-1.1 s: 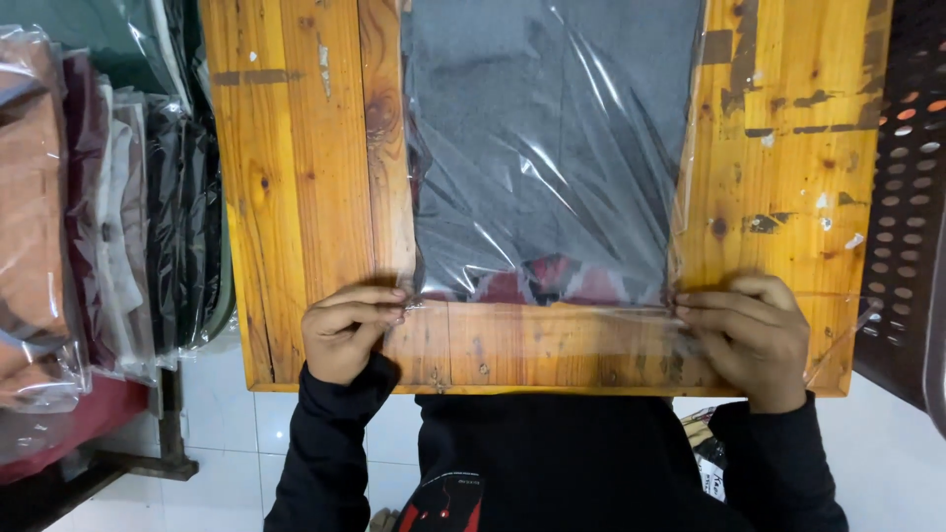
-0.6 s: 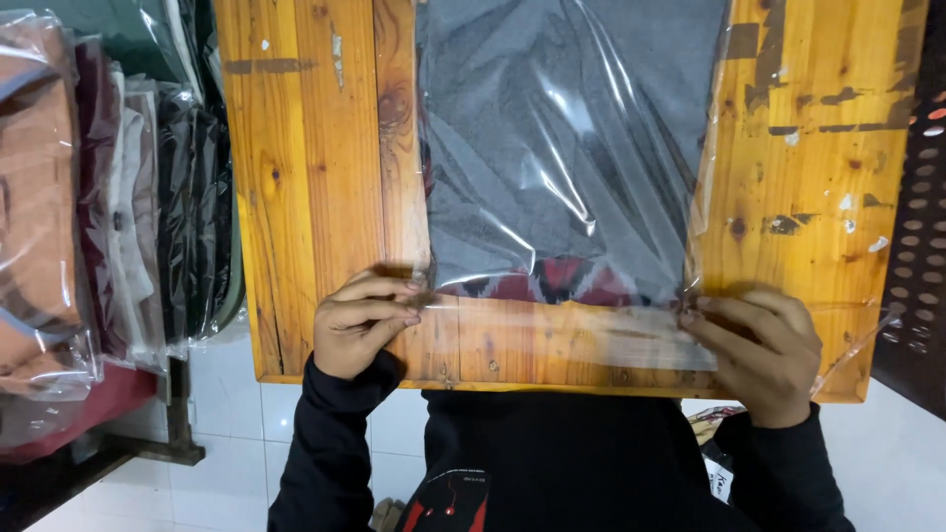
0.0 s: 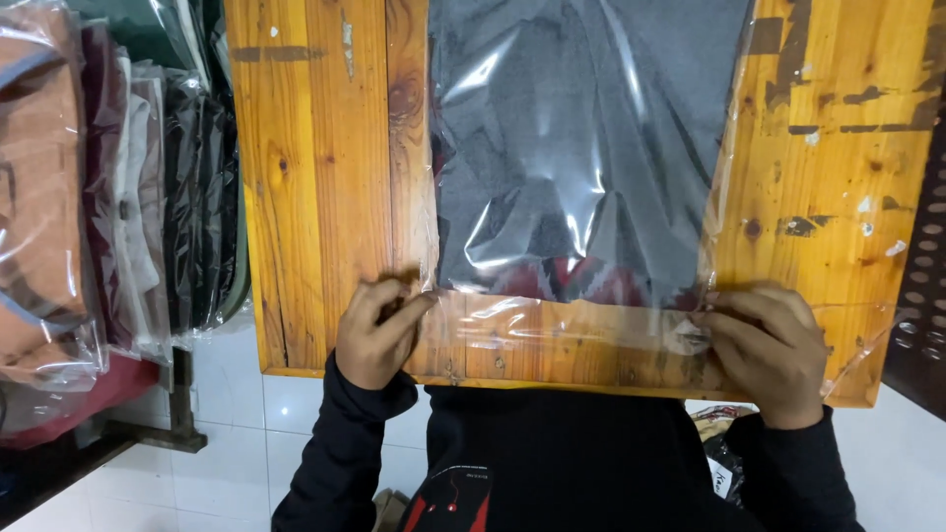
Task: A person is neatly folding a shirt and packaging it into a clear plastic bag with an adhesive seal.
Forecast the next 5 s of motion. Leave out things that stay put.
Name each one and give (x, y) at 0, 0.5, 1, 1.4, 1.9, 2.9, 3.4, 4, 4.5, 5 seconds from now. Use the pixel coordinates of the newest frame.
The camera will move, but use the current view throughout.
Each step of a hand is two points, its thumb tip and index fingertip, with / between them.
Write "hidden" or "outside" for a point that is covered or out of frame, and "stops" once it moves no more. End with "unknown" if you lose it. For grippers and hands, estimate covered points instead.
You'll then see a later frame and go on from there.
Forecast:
grey and maroon shirt in clear plastic bag: (582, 127) (581, 128) (581, 129) (581, 127) (583, 127) (584, 129) (586, 126) (581, 144) (567, 260) (574, 240)
left hand: (419, 297)/(428, 294) (416, 299)/(420, 294) (426, 314)/(431, 319) (426, 294)/(428, 300) (426, 290)/(432, 291) (410, 254)/(413, 240) (536, 254)/(511, 182) (528, 250)/(481, 182) (575, 289)/(548, 203) (573, 255)/(549, 181)
right hand: (703, 309)/(699, 315) (709, 309)/(707, 321) (721, 322)/(717, 331) (714, 312)/(712, 308) (721, 308)/(715, 308) (709, 277)/(746, 246) (634, 232)/(648, 157) (626, 235)/(645, 163) (579, 284)/(638, 197) (577, 236)/(594, 167)

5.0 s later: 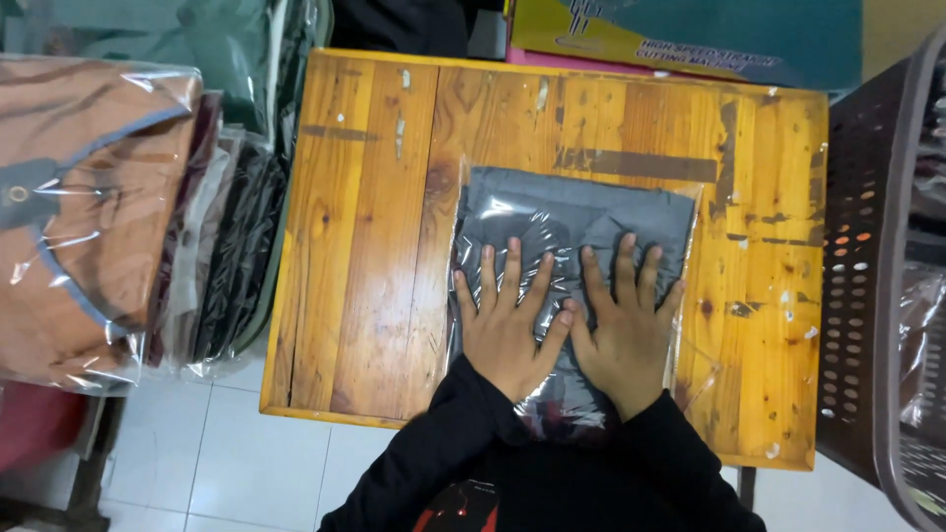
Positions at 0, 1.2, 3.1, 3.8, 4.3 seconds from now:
grey and maroon shirt in clear plastic bag: (569, 306) (572, 309) outside (29, 193) outside
left hand: (569, 317)/(552, 257) (545, 234)/(517, 175) unknown
right hand: (570, 304)/(585, 251) (600, 258)/(624, 198) (31, 214)/(43, 54) (118, 282)/(83, 170) outside

